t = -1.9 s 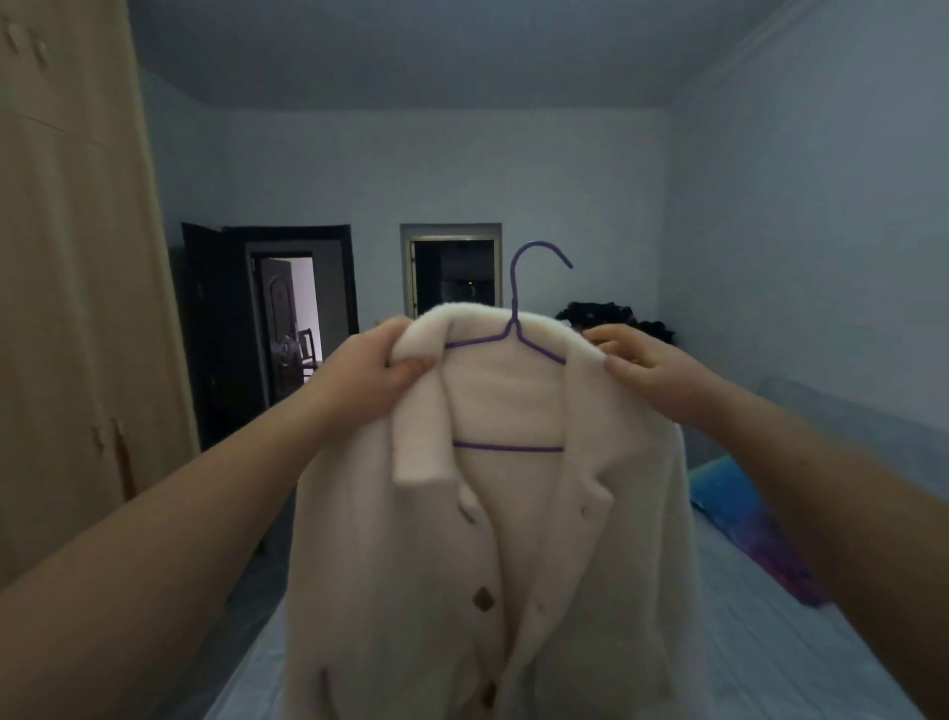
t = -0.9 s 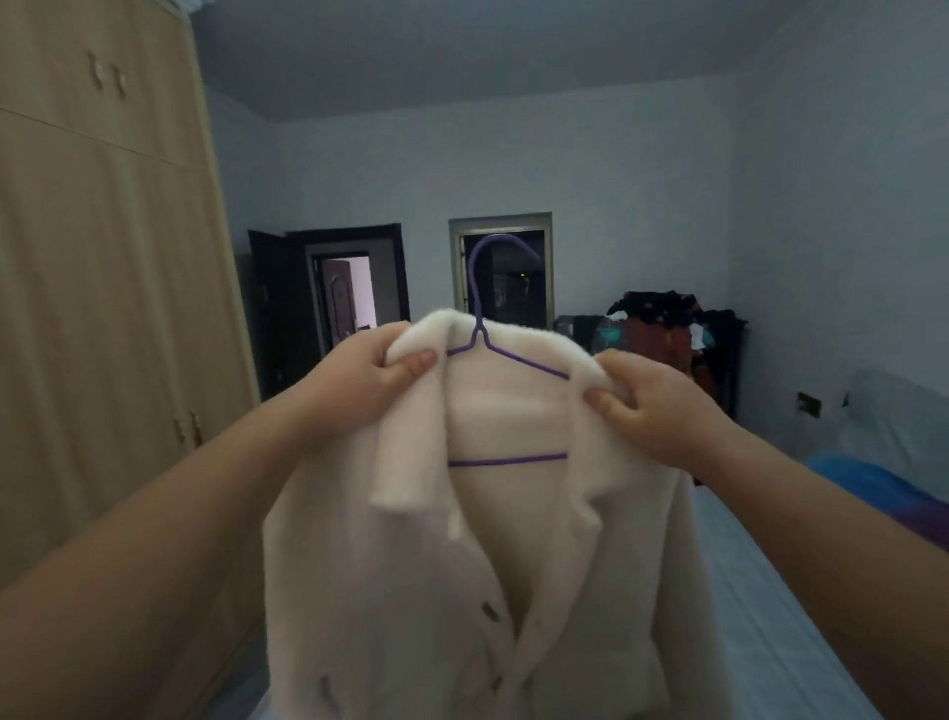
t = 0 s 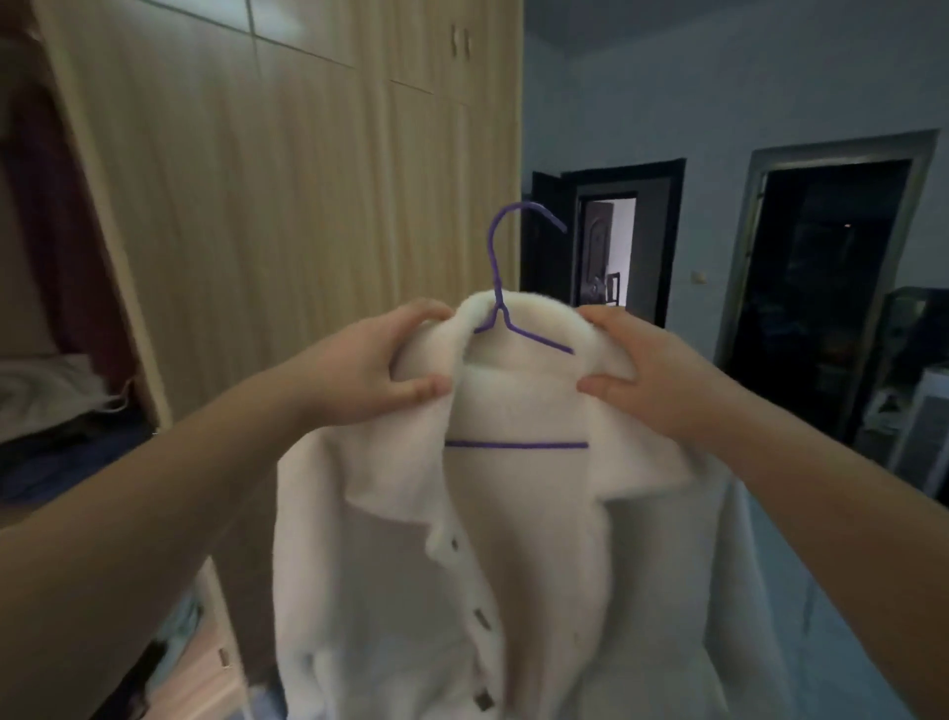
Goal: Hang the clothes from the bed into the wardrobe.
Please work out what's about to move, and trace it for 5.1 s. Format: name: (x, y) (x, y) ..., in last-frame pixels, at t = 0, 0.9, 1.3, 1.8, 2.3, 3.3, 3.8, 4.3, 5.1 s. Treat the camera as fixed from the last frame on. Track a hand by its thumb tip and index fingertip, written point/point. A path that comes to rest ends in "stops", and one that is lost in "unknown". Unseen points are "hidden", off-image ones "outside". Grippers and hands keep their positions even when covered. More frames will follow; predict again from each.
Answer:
cream jacket on a purple hanger: (519, 534) outside outside outside outside outside outside outside outside
left hand: (450, 379)/(454, 313) outside outside outside outside outside outside outside outside
right hand: (576, 381)/(569, 313) outside outside outside outside outside outside outside outside

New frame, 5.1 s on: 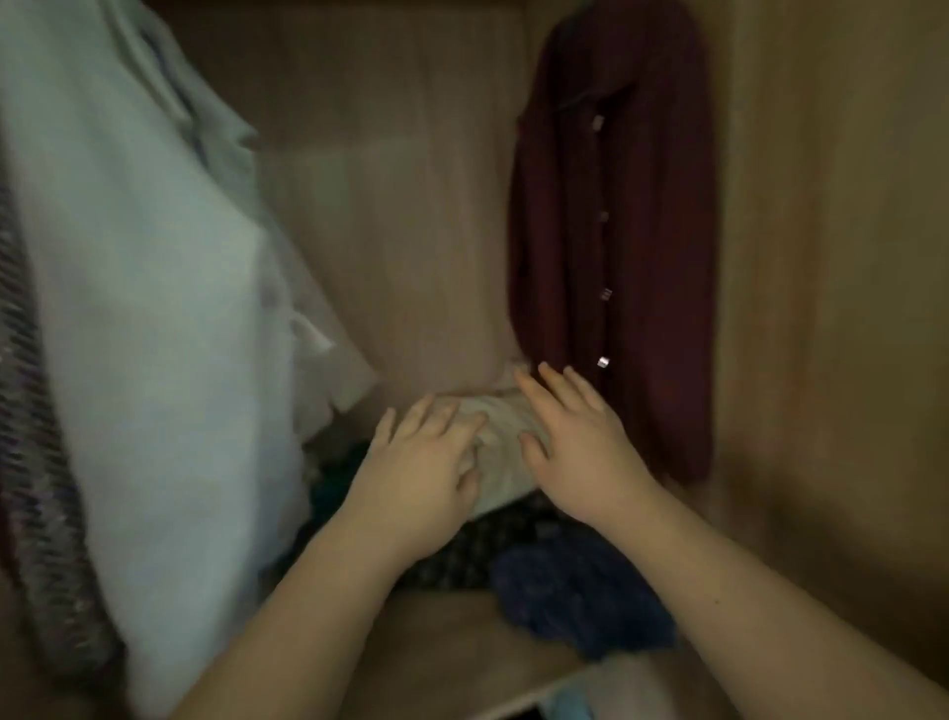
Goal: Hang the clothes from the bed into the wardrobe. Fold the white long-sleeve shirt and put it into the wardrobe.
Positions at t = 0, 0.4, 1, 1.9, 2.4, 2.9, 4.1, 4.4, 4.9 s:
left hand: (476, 466)/(484, 404) outside unknown
right hand: (523, 434)/(523, 370) outside unknown

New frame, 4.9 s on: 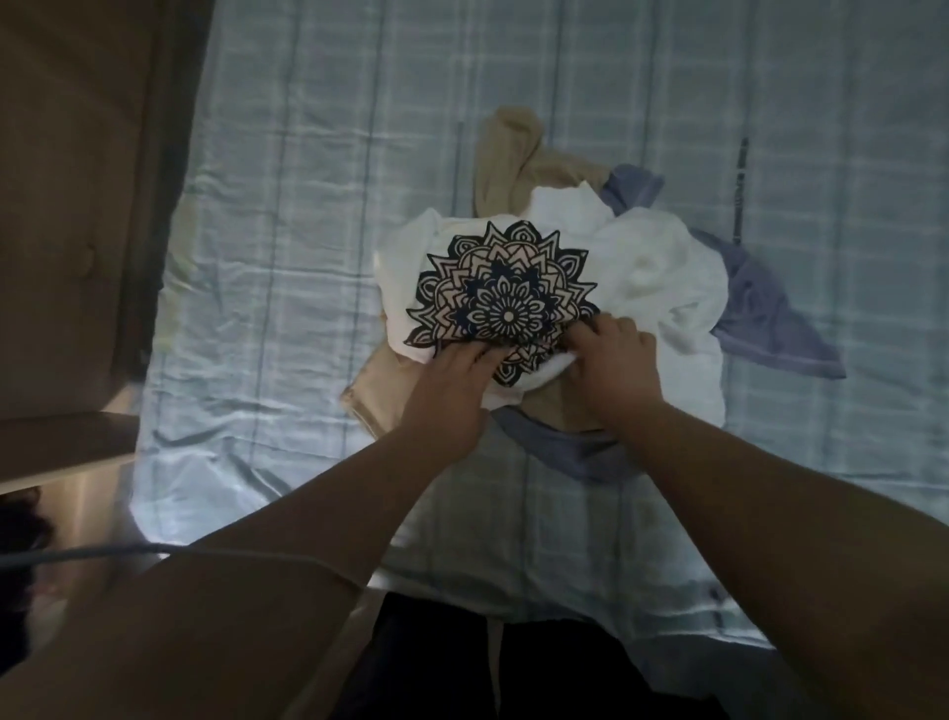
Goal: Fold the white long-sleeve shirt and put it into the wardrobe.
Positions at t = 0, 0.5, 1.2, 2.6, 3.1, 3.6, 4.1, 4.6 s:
white long-sleeve shirt with mandala print: (556, 297) (605, 336) hidden hidden hidden hidden hidden hidden
left hand: (479, 413)/(500, 348) (576, 375)/(551, 315) unknown
right hand: (579, 366)/(574, 343) (690, 253)/(656, 286) unknown

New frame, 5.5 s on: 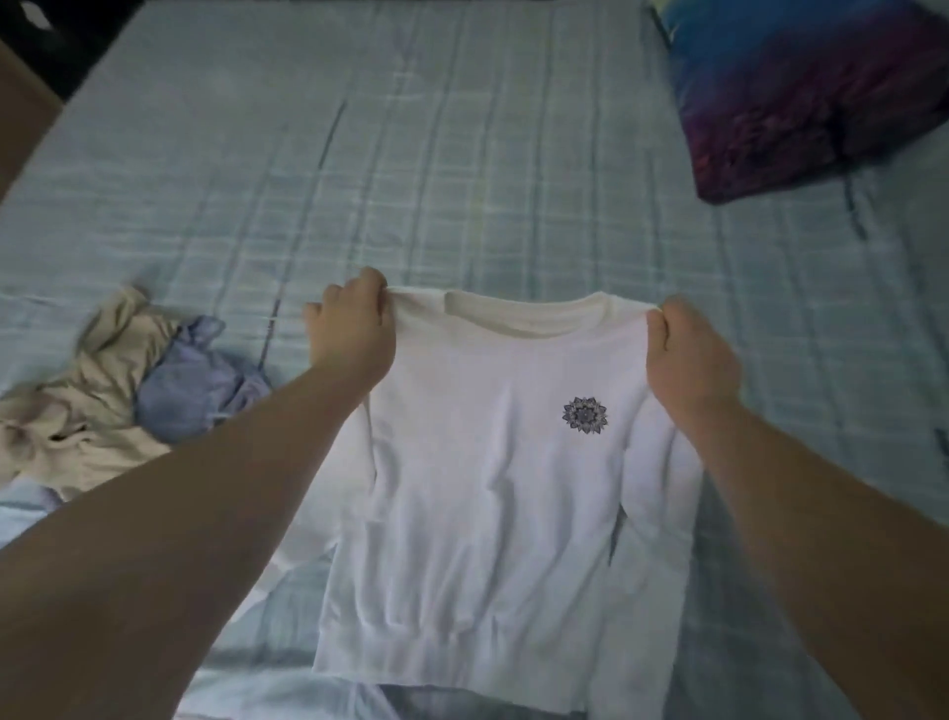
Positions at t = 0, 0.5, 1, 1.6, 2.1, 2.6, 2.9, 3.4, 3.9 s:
white long-sleeve shirt with mandala print: (497, 490) (501, 435) (509, 427) (496, 464) (496, 464) (496, 464) (491, 464) (497, 467) (499, 468)
left hand: (379, 297)/(377, 297) (431, 286)/(427, 289) (460, 312)/(460, 294) (489, 345)/(481, 315) (448, 536)/(450, 497) (346, 613)/(339, 577) (345, 622)/(339, 621) (344, 635)/(340, 639) (354, 604)/(345, 595)
right hand: (660, 313)/(666, 328) (606, 301)/(619, 312) (601, 326)/(600, 307) (557, 360)/(571, 332) (518, 542)/(528, 502) (591, 653)/(602, 632) (567, 654)/(589, 642) (626, 679)/(644, 682) (654, 672)/(653, 661)

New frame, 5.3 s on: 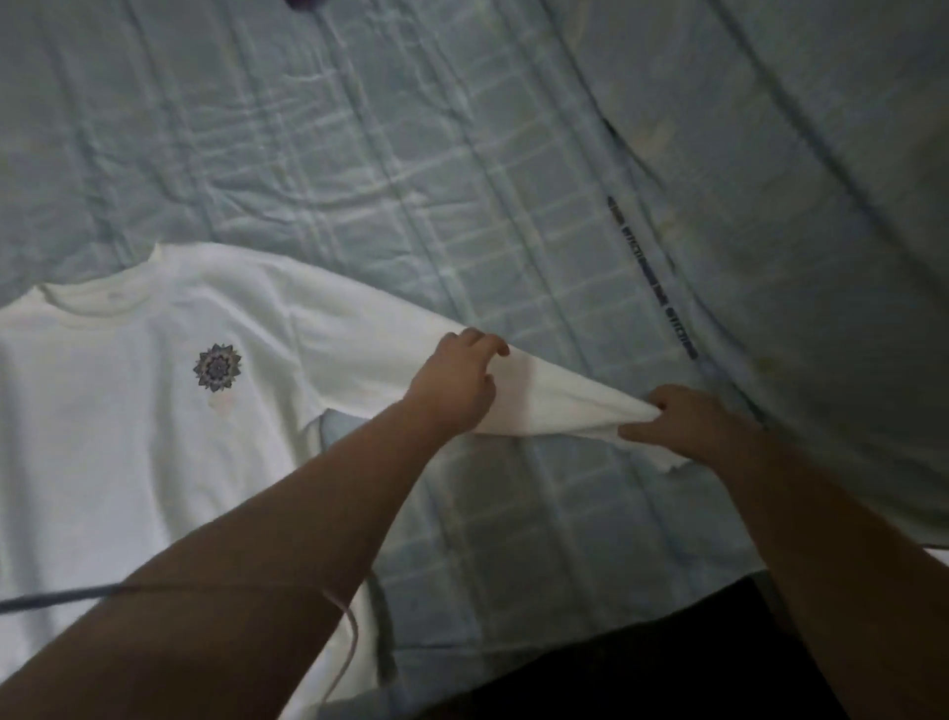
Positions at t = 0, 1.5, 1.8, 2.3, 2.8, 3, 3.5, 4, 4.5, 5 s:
white long-sleeve shirt with mandala print: (156, 468) (193, 421) (143, 460) (116, 493) (91, 500) (112, 491) (87, 503) (62, 528) outside outside
left hand: (484, 380)/(500, 350) (486, 345)/(503, 355) (336, 347)/(349, 343) (8, 418)/(7, 415) outside outside outside outside outside outside
right hand: (616, 432)/(640, 418) (561, 362)/(537, 358) (417, 389)/(428, 340) (213, 405)/(233, 359) (151, 426)/(163, 377) (159, 431)/(161, 384) (7, 533)/(3, 484) outside outside outside

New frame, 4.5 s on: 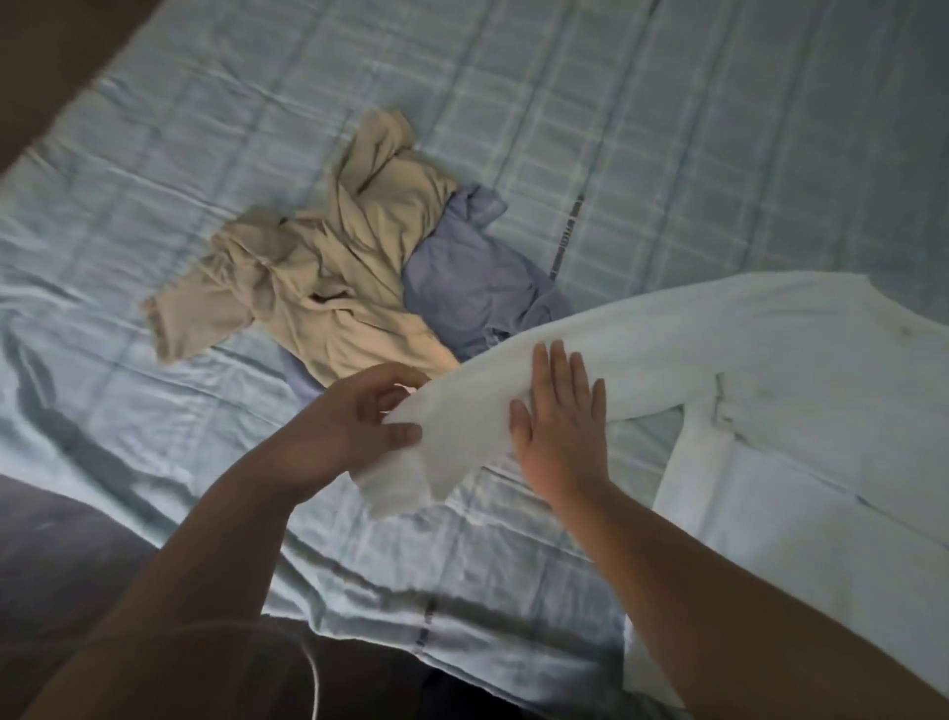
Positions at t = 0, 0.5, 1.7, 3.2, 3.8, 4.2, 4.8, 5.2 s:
white long-sleeve shirt with mandala print: (808, 512) (735, 474) (882, 507) (833, 500) (833, 500) (823, 500) (871, 596) (917, 637)
left hand: (423, 435)/(431, 397) (362, 376)/(356, 380) (762, 423)/(756, 374) (829, 445)/(820, 400) (733, 528)/(738, 476) (652, 647)/(618, 626) outside outside
right hand: (522, 404)/(546, 353) (483, 383)/(491, 336) (886, 398)/(869, 387) (943, 494)/outside outside outside outside outside

